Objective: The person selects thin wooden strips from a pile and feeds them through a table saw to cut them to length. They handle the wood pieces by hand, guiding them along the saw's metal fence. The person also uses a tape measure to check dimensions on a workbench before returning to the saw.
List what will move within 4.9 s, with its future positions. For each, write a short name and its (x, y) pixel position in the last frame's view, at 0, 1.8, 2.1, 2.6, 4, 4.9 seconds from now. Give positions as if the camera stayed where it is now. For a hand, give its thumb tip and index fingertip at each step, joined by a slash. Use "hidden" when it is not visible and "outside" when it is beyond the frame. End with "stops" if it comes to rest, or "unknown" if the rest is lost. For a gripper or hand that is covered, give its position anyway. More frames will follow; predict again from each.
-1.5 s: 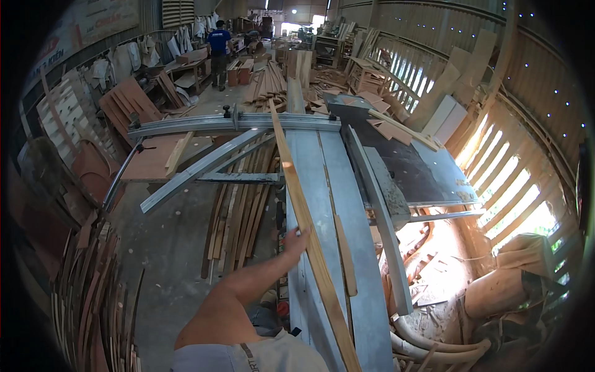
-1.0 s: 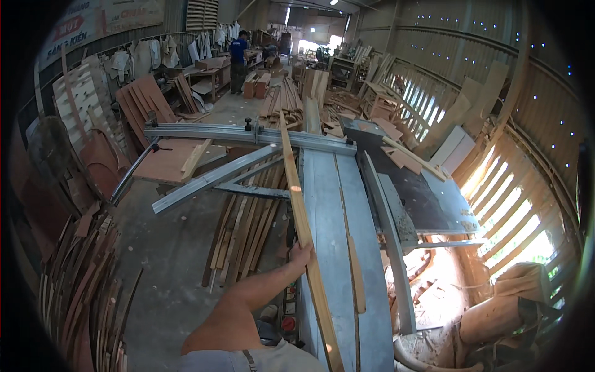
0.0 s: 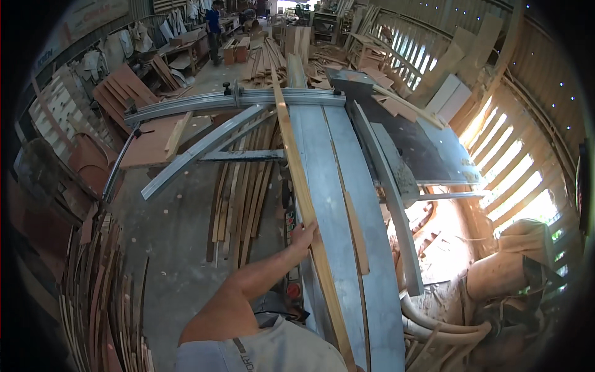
long straight wooden strip: (308, 214) (385, 245) (382, 228) (377, 196) (375, 189) (378, 194)
left hand: (314, 224)/(314, 228) (394, 262)/(386, 249) (389, 236)/(381, 226) (377, 190)/(370, 185) (378, 195)/(370, 186) (383, 200)/(377, 190)
right hand: outside/(357, 368) outside outside (398, 362)/(400, 365) (410, 345)/(407, 350) (407, 328)/(407, 337)

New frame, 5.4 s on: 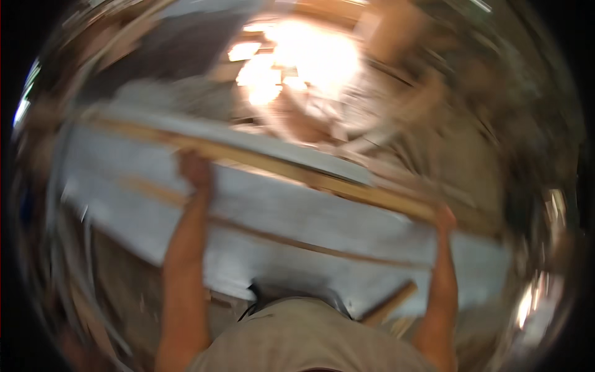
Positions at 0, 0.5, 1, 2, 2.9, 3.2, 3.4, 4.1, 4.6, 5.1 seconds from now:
long straight wooden strip: (270, 165) (192, 138) (173, 129) (159, 133) (136, 131) (129, 130) (121, 129) (81, 130) (88, 177) hidden
left hand: (200, 156)/(196, 151) (190, 142)/(176, 146) (179, 131)/(167, 134) (201, 142)/(188, 140) (163, 129)/(155, 131) (164, 125)/(154, 129) (162, 121)/(151, 126) (96, 118)/(116, 105) (87, 157)/(103, 142) unknown
right hand: (437, 209)/(436, 210) (438, 208)/(435, 209) (416, 205)/(412, 203) (339, 188)/(343, 188) (282, 173)/(283, 173) (260, 164)/(258, 163) (230, 155)/(223, 149) (209, 129)/(227, 80) (493, 313)/(489, 293) (324, 295)/(324, 280)

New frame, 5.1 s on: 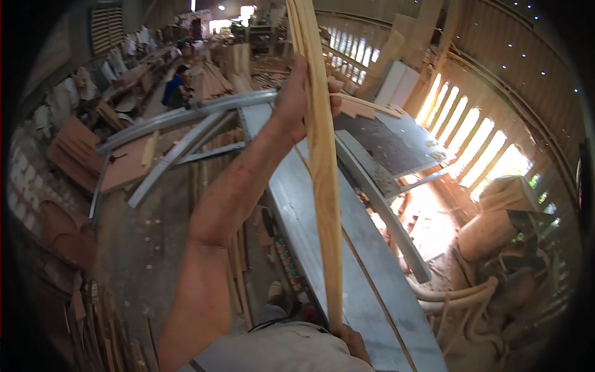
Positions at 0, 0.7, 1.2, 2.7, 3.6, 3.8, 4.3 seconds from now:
long straight wooden strip: (318, 102) (261, 68) (271, 155) (263, 198) (224, 221) (226, 244) (235, 267)
left hand: (306, 59)/(328, 74) (264, 89)/(273, 91) (273, 209)/(295, 190) (277, 277)/(266, 262) (163, 261)/(151, 251) (151, 274)/(143, 261) (125, 286)/(119, 274)
right hand: (334, 340)/(341, 332) (395, 361)/(398, 365) outside (480, 179)/(459, 161) (272, 205)/(251, 206) (238, 232)/(224, 239) (277, 232)/(279, 238)

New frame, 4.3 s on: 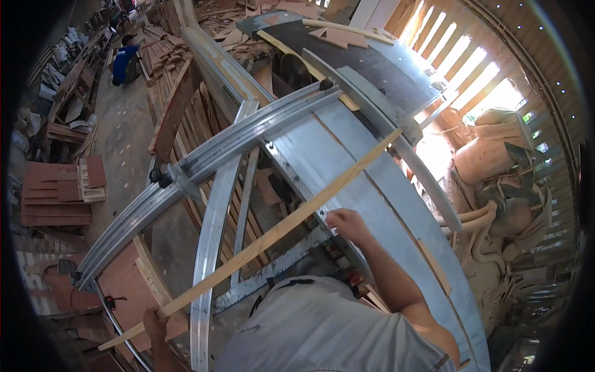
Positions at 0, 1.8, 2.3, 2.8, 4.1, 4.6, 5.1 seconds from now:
long straight wooden strip: (265, 242) (245, 257) (204, 287) (204, 287) (204, 287) (268, 226) (282, 253)
thin wavy-edged wooden strip: (310, 67) (432, 122) (391, 146) (347, 170) (419, 175) (438, 268) (448, 244)
left hand: (169, 320)/(157, 312) (284, 242)/(268, 234) (361, 207)/(365, 216) (327, 176)/(345, 183) outside/(456, 333) (261, 255)/(257, 238) (295, 259)/(287, 248)
right hand: (328, 216)/(328, 219) (518, 192)/(521, 195) unknown

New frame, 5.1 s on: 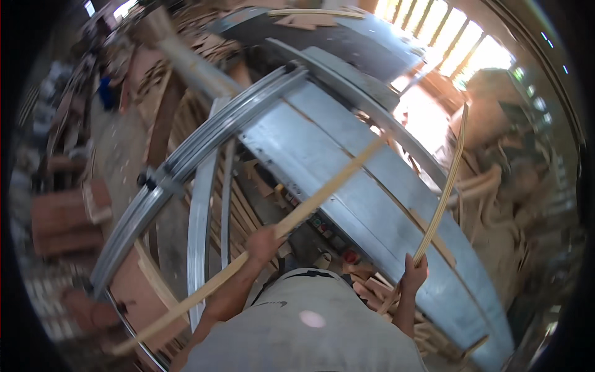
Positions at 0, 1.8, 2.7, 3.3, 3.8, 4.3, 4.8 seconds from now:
long straight wooden strip: (270, 237) (334, 259) (138, 322) stops
thin wavy-edged wooden strip: (441, 206) (224, 42) (224, 42) hidden hidden hidden hidden
left hand: (281, 241)/(272, 231) (344, 268)/(332, 256) (277, 333)/(267, 328) outside outside (147, 367)/(152, 368) (112, 306)/(118, 304)
right hand: (408, 253)/(415, 248) (416, 229)/(421, 211) (316, 269)/(306, 259) (199, 368)/(192, 363) (150, 341)/(146, 330) (167, 345)/(157, 333) (89, 305)/(91, 305)

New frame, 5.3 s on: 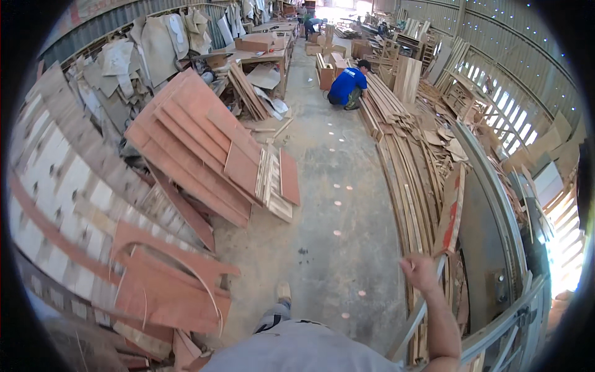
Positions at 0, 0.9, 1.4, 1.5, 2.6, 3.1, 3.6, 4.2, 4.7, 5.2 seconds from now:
steel try square: hidden hidden hidden hidden (272, 50) (273, 49) (272, 37) (257, 34) (251, 40) (249, 43)
left hand: (225, 344)/(228, 348) (272, 185)/(272, 190) (282, 94)/(282, 98) (282, 88)/(283, 91) (266, 52)/(259, 48) (259, 54)/(255, 54) (258, 56)/(257, 57) (261, 57)/(259, 59) (267, 58)/(266, 59) (267, 58)/(266, 58)
right hand: (402, 262)/(407, 263) (357, 98)/(358, 102) (349, 141)/(351, 147) (348, 137)/(350, 143) (283, 53)/(282, 54) (280, 50)/(276, 50) (278, 35)/(277, 36) (258, 30)/(258, 32) (252, 33)/(252, 35) (251, 35)/(251, 37)

